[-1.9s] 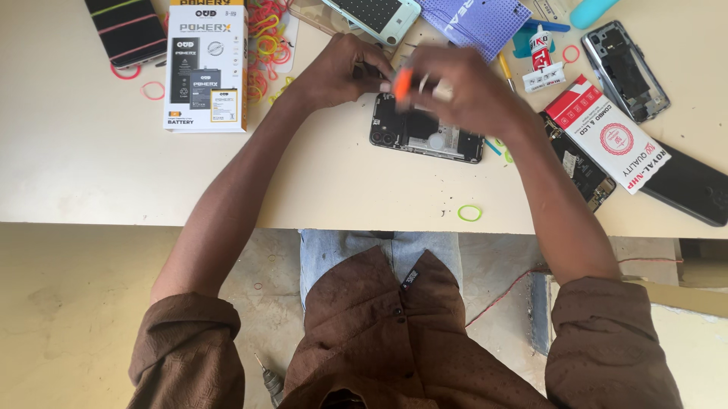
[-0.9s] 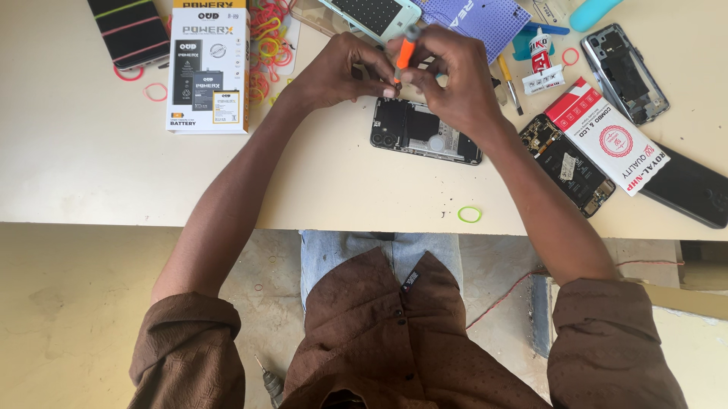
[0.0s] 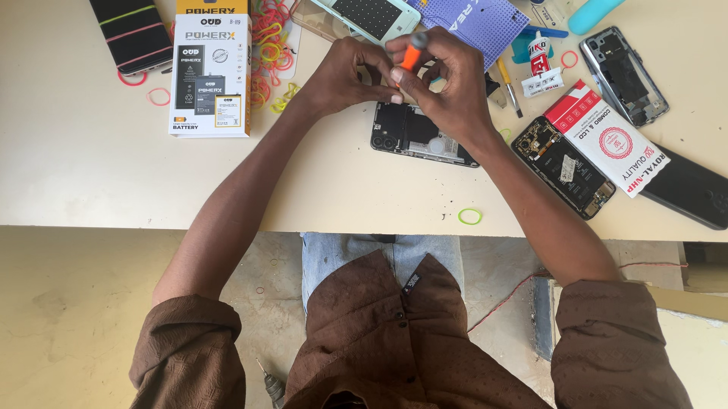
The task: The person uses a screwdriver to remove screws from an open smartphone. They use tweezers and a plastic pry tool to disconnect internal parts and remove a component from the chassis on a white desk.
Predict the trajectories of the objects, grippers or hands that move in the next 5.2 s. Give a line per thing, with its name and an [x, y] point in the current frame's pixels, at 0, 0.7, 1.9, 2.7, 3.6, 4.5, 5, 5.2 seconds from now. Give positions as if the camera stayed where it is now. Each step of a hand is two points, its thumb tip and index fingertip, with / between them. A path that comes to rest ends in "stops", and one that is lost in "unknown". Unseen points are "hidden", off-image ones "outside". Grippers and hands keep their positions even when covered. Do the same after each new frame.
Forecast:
orange and grey screwdriver: [407, 62] [419, 70] [413, 94] stops
black tweezers: hidden hidden [449, 55] [431, 91] [430, 98] [435, 89] [442, 58] [441, 55]
left hand: [395, 100]/[390, 88] [396, 101]/[398, 85] [381, 110]/[390, 94] [381, 108]/[389, 95] [387, 101]/[386, 93] [389, 103]/[392, 96] [362, 30]/[363, 26] [356, 11]/[343, 7]
right hand: [393, 71]/[393, 51] [384, 80]/[393, 46] [443, 58]/[441, 45] [430, 101]/[418, 90] [427, 103]/[421, 94] [425, 97]/[416, 85] [433, 61]/[428, 45] [432, 60]/[430, 43]

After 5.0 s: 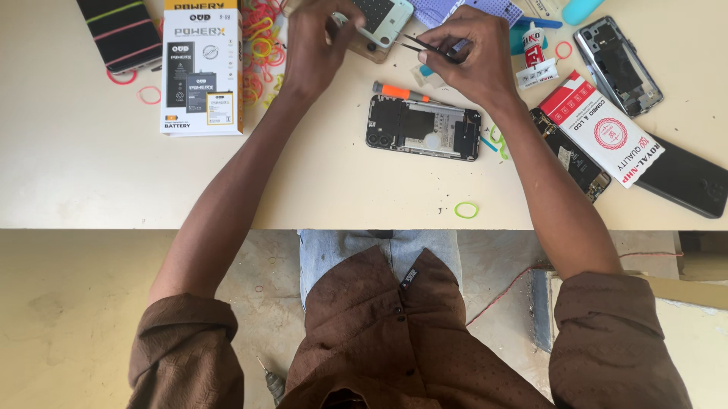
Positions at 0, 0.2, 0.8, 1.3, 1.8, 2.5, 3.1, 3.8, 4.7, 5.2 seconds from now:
orange and grey screwdriver: [407, 94] [407, 94] [407, 94] [413, 59] [412, 37] [391, 55] [392, 56] [381, 70] [397, 73] [396, 77]
black tweezers: [437, 50] [436, 47] [442, 52] [444, 55] [447, 67] stops
left hand: [355, 22]/[356, 17] [349, 2]/outside [376, 50]/[380, 38] [380, 55]/[380, 45] [385, 72]/[391, 68] stops
right hand: [428, 53]/[423, 36] [427, 52]/[425, 34] [430, 60]/[432, 42] [410, 63]/[412, 60] [411, 38]/outside [400, 56]/[403, 15] [403, 58]/[408, 19] [396, 69]/[400, 31] [409, 73]/[405, 40] [393, 92]/[401, 54]

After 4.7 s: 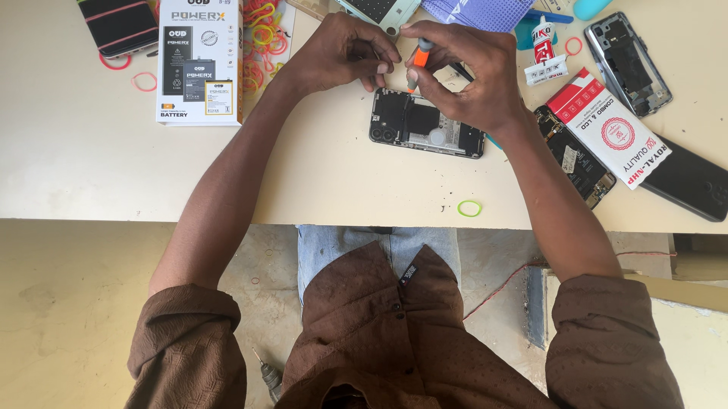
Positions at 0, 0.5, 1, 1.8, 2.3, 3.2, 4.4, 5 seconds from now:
orange and grey screwdriver: [417, 66] [416, 71] [416, 70] [408, 59] [402, 54] [405, 52] [404, 61] [409, 59]
left hand: [387, 68]/[392, 63] [388, 69]/[392, 64] [396, 103]/[406, 90] [404, 103]/[405, 92] [406, 101]/[411, 94] [404, 93]/[410, 89] [407, 100]/[413, 90] [402, 96]/[405, 88]
right hand: [415, 69]/[412, 35] [398, 88]/[408, 50] [420, 69]/[407, 46] [413, 76]/[404, 47] [408, 60]/[397, 37] [411, 61]/[398, 28] [401, 72]/[395, 41] [409, 64]/[408, 39]

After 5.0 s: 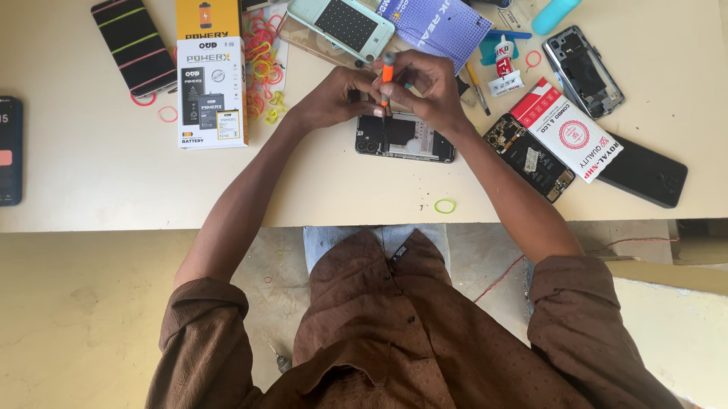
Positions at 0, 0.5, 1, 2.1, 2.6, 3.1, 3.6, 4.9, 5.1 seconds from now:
orange and grey screwdriver: [387, 83] [384, 86] [390, 87] [395, 96] [395, 93] [401, 75] [425, 70] [403, 98] [403, 98]
black tweezers: hidden hidden [407, 63] [407, 63] [407, 63] [407, 63] [422, 72] [423, 112] [421, 109]
right hand: [385, 89]/[383, 67] [382, 91]/[376, 72] [388, 100]/[384, 80] [377, 110]/[374, 76] [371, 108]/[380, 57] [396, 83]/[399, 41] [423, 82]/[422, 55] [417, 113]/[409, 110] [417, 113]/[412, 109]

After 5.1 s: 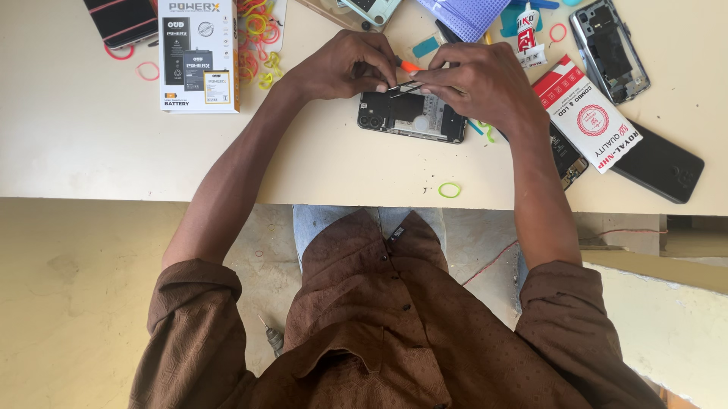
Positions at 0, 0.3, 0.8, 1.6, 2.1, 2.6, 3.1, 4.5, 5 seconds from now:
black tweezers: [430, 82] [429, 83] [427, 84] [419, 83] [427, 89] [434, 87] [446, 68] [439, 68] [438, 69]
right hand: [425, 86]/[420, 81] [427, 88]/[423, 84] [426, 88]/[426, 85] [419, 84]/[424, 84] [425, 96]/[424, 84] [452, 119]/[422, 80] [420, 78]/[421, 69] [414, 78]/[420, 71] [413, 81]/[417, 74]

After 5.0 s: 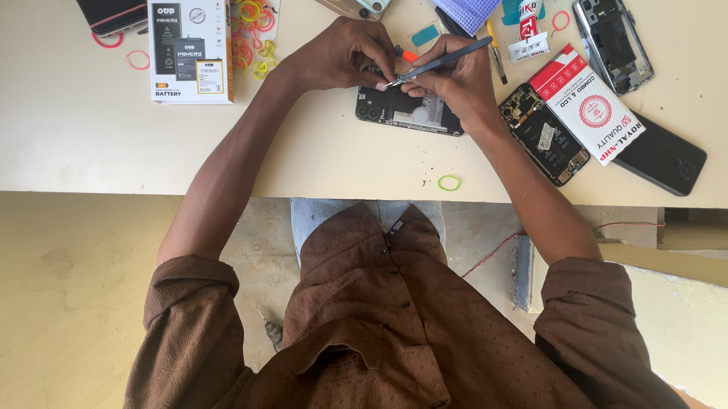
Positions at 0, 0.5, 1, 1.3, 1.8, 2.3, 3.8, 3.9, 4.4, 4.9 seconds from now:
orange and grey screwdriver: [412, 57] [412, 57] [412, 57] [412, 57] [412, 57] [412, 57] outside [428, 6] [407, 24] [407, 29]
black tweezers: [440, 61] [444, 57] [464, 40] [478, 30] [473, 32] [476, 32] [413, 2] stops
open smartphone with empty silver battery bay: [409, 107] [409, 107] [409, 107] [409, 107] [409, 107] [409, 107] [410, 74] stops
left hand: [384, 89]/[392, 78] [387, 96]/[391, 86] [386, 95]/[388, 86] [385, 88]/[386, 84] outside outside [377, 98]/[386, 32] [375, 66]/[378, 26] [368, 42]/[373, 35] [369, 48]/[375, 37]
right hand: [414, 74]/[418, 66] [420, 73]/[425, 63] [437, 49]/[439, 41] [452, 34]/[452, 27] [443, 39]/[447, 30] [445, 54]/[441, 30] outside outside [408, 20]/outside [405, 25]/outside

